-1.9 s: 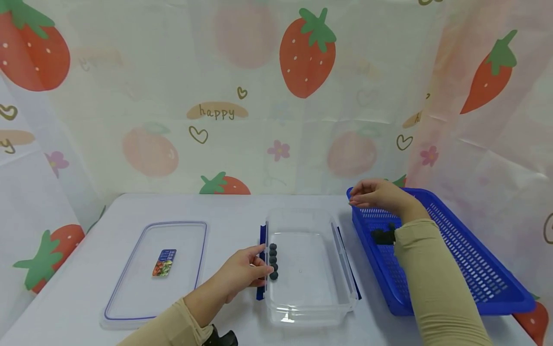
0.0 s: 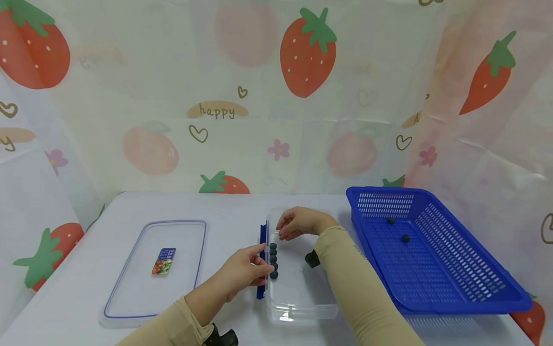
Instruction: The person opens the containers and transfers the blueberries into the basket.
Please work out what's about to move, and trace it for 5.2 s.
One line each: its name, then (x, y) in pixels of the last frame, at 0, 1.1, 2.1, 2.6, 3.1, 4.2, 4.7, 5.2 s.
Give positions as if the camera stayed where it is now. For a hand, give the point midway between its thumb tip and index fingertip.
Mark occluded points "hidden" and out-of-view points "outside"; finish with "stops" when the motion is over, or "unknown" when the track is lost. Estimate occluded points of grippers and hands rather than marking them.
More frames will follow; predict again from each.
blueberry: (273, 246) (273, 238) (283, 210) (317, 185) (358, 184) (385, 210) (387, 211) hidden
right hand: (276, 228) (271, 235) (281, 209) (311, 187) (349, 187) (374, 209) stops

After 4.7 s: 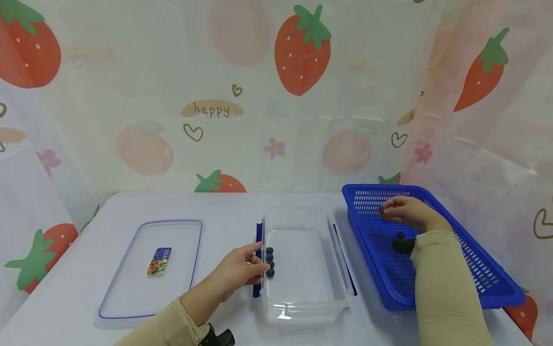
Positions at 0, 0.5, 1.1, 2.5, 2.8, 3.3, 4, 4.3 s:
blueberry: (270, 251) (270, 251) (270, 251) (270, 251) (270, 251) (270, 248) (270, 237) (271, 232)
right hand: (372, 208) (371, 207) (346, 190) (269, 237) (269, 241) (269, 242) (268, 234) (270, 229)

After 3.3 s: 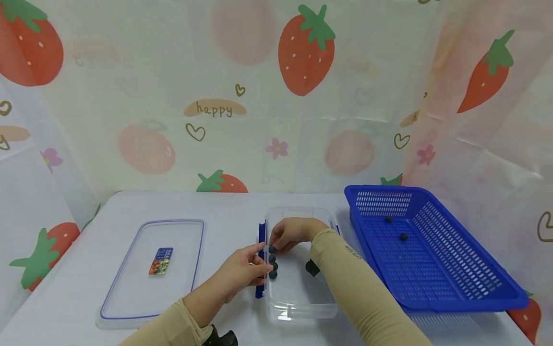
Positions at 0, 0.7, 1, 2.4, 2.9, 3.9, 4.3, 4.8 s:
blueberry: (272, 249) (272, 237) (274, 233) (345, 192) (372, 208) (382, 224) hidden hidden
right hand: (271, 243) (270, 234) (272, 229) (336, 193) (361, 207) (373, 221) (372, 214) (343, 196)

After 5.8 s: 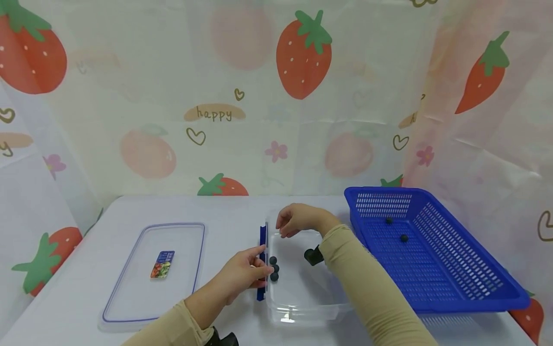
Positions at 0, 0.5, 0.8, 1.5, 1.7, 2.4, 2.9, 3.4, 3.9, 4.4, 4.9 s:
blueberry: (273, 259) (273, 259) (274, 259) (273, 249) (273, 245) (282, 220) (314, 193) (356, 191) (376, 201) (382, 216) (384, 223)
right hand: (276, 228) (273, 246) (272, 249) (272, 243) (273, 240) (279, 217) (309, 193) (348, 191) (367, 200) (373, 215) (373, 219)

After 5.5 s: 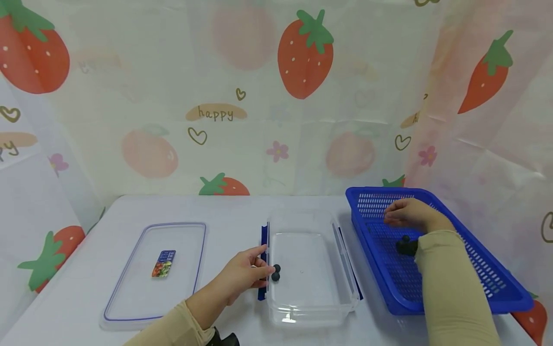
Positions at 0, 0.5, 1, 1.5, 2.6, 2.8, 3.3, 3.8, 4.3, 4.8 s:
blueberry: (277, 268) (277, 268) (277, 268) (277, 268) (276, 267) (276, 266) (275, 272) (275, 270) (274, 257) (274, 248)
right hand: (375, 212) (349, 191) (302, 207) (277, 230) (275, 255) (274, 254) (275, 258) (274, 258) (273, 250) (273, 242)

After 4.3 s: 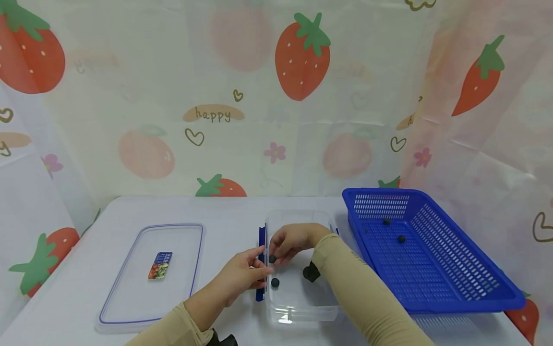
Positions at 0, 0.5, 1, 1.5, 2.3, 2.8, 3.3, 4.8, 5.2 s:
blueberry: (272, 259) (272, 249) (275, 232) (292, 205) (357, 193) (370, 200) (376, 216) hidden hidden
right hand: (271, 251) (270, 243) (273, 228) (289, 204) (349, 191) (362, 199) (367, 215) (338, 197) (306, 204)

